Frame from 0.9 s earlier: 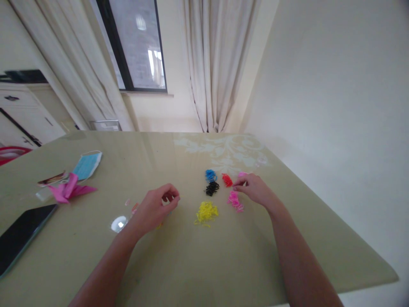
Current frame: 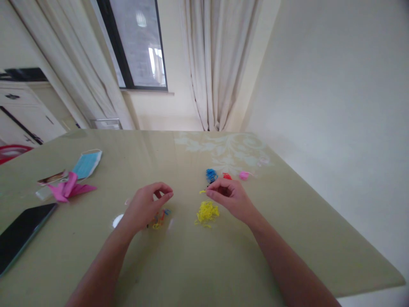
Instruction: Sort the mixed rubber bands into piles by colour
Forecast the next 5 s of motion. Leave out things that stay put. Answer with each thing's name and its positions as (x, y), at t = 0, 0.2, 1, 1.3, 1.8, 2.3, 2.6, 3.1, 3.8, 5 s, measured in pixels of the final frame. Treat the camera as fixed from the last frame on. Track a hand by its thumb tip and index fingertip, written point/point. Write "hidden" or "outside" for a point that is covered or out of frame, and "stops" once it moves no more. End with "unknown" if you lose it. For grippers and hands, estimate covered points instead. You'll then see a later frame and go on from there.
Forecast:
yellow rubber band: (203, 192) (206, 187) (207, 208) hidden hidden hidden hidden hidden hidden hidden
blue rubber band: hidden hidden (174, 192) (178, 196) (195, 199) (215, 181) (216, 172) (215, 174) hidden hidden
pink rubber band: hidden hidden hidden hidden hidden hidden hidden (178, 197) (194, 197) (235, 195)
left hand: (174, 194)/(173, 196) (171, 208)/(170, 207) (177, 191)/(176, 191) (181, 192)/(180, 193) (190, 197)/(190, 197) (169, 204)/(171, 207) (175, 195)/(177, 198) (176, 193)/(180, 194) (193, 198)/(193, 198) (190, 198)/(190, 200)
right hand: (205, 193)/(207, 195) (210, 189)/(210, 193) (208, 208)/(209, 209) (203, 205)/(206, 205) (199, 198)/(200, 201) (218, 178)/(217, 184) (220, 172)/(220, 176) (218, 175)/(216, 175) (197, 194)/(195, 196) (237, 194)/(234, 194)

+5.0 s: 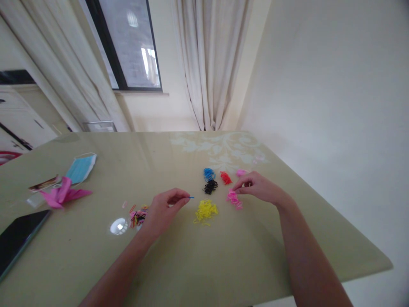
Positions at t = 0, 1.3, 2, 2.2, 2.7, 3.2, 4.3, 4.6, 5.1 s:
blue rubber band: (192, 197) (197, 199) (219, 180) (221, 179) (222, 173) (210, 170) hidden hidden hidden
yellow rubber band: hidden hidden hidden hidden hidden hidden (207, 186) (215, 182) (207, 192)
left hand: (189, 198)/(189, 199) (194, 201)/(196, 201) (152, 205)/(153, 204) (154, 205)/(157, 204) (159, 198)/(161, 199) (175, 189)/(180, 191) (174, 193)/(174, 193) (158, 200)/(158, 200) (156, 201)/(163, 198)
right hand: (235, 191)/(232, 191) (201, 199)/(202, 200) (224, 178)/(224, 180) (225, 178)/(225, 179) (226, 174)/(226, 174) (212, 169)/(211, 172) (211, 184)/(211, 184) (217, 181)/(217, 180) (210, 190)/(211, 192)

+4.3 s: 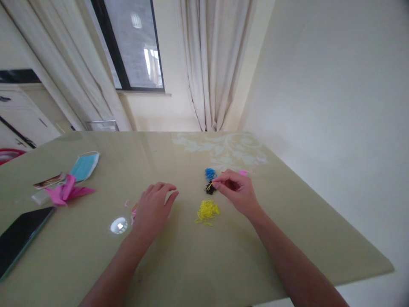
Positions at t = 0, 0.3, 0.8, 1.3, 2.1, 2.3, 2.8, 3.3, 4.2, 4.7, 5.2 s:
yellow rubber band: (209, 186) (216, 182) (208, 192) (207, 206) hidden hidden hidden hidden hidden hidden hidden
yellow rubber band: hidden hidden hidden hidden (196, 202) (197, 201) (198, 202) (196, 201) (236, 177) (206, 204) hidden
red rubber band: hidden hidden hidden hidden hidden hidden hidden hidden hidden (184, 200) (192, 201)
left hand: (176, 192)/(176, 192) (160, 199)/(159, 199) (158, 201)/(164, 198) (163, 188)/(168, 189) (197, 200)/(195, 201) (198, 200)/(197, 203) (200, 201)/(198, 205) (198, 200)/(198, 205) (163, 202)/(164, 205) (185, 196)/(183, 198) (194, 200)/(192, 201)
right hand: (212, 184)/(212, 184) (219, 181)/(218, 180) (212, 190)/(212, 192) (209, 204)/(210, 206) (198, 204)/(199, 202) (200, 203)/(199, 201) (201, 203)/(198, 201) (201, 203)/(197, 202) (240, 172)/(236, 178) (206, 202)/(207, 203) (202, 207)/(201, 199)

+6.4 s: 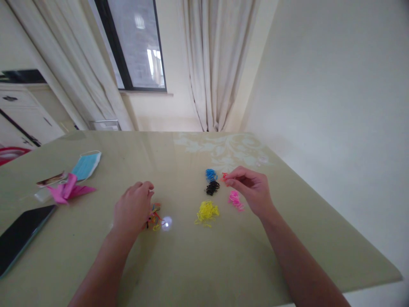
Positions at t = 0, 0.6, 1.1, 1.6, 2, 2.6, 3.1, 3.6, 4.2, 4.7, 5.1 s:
red rubber band: hidden hidden hidden (193, 196) (196, 201) (218, 182) (229, 178) (227, 168) (226, 175) hidden hidden
left hand: (149, 191)/(152, 191) (143, 201)/(144, 201) (182, 190)/(182, 188) (193, 196)/(192, 195) (196, 201)/(195, 199) (161, 216)/(162, 214) (169, 205)/(169, 205) (179, 208)/(179, 212) (177, 194)/(176, 198) (194, 203)/(191, 201) (198, 205)/(194, 203)
right hand: (226, 180)/(226, 180) (231, 170)/(231, 171) (230, 175)/(227, 176) (208, 189)/(208, 185) (199, 199)/(200, 197) (221, 181)/(219, 185) (234, 175)/(231, 181) (233, 170)/(231, 172) (232, 177)/(229, 179) (194, 206)/(197, 200) (196, 206)/(195, 205)

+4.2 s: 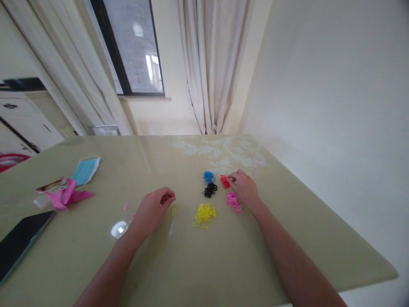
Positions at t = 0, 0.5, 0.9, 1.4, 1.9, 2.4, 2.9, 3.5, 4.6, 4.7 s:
yellow rubber band: hidden (191, 205) (194, 207) (205, 192) (213, 192) (204, 207) (205, 210) hidden hidden hidden
yellow rubber band: (174, 211) hidden hidden hidden hidden (176, 207) (184, 208) (196, 209) (223, 184) (221, 185)
left hand: (175, 197)/(175, 201) (192, 205)/(190, 204) (196, 208)/(192, 205) (187, 204)/(185, 200) (176, 205)/(179, 208) (172, 212)/(176, 207) (173, 209)/(175, 212) (196, 211)/(194, 210) (158, 200)/(159, 205) (163, 197)/(164, 202)
right hand: (229, 179)/(227, 181) (192, 208)/(196, 202) (194, 209)/(194, 207) (207, 193)/(206, 192) (215, 191)/(215, 190) (205, 208)/(204, 209) (207, 209)/(207, 209) (197, 210)/(196, 209) (225, 184)/(226, 187) (222, 186)/(223, 188)

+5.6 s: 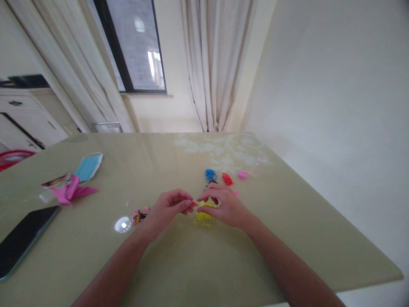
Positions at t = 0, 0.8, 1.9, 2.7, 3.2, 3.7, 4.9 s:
red rubber band: (194, 205) (228, 170) (226, 175) hidden hidden hidden hidden
red rubber band: hidden hidden (182, 200) (194, 201) stops
left hand: (193, 201)/(192, 203) (157, 212)/(156, 215) (183, 198)/(182, 201) (194, 204)/(193, 203) stops
right hand: (197, 210)/(198, 202) (233, 171)/(232, 169) (231, 174)/(228, 177) (193, 204)/(193, 202) (196, 202)/(195, 197) (194, 205)/(194, 207) (196, 204)/(197, 205)

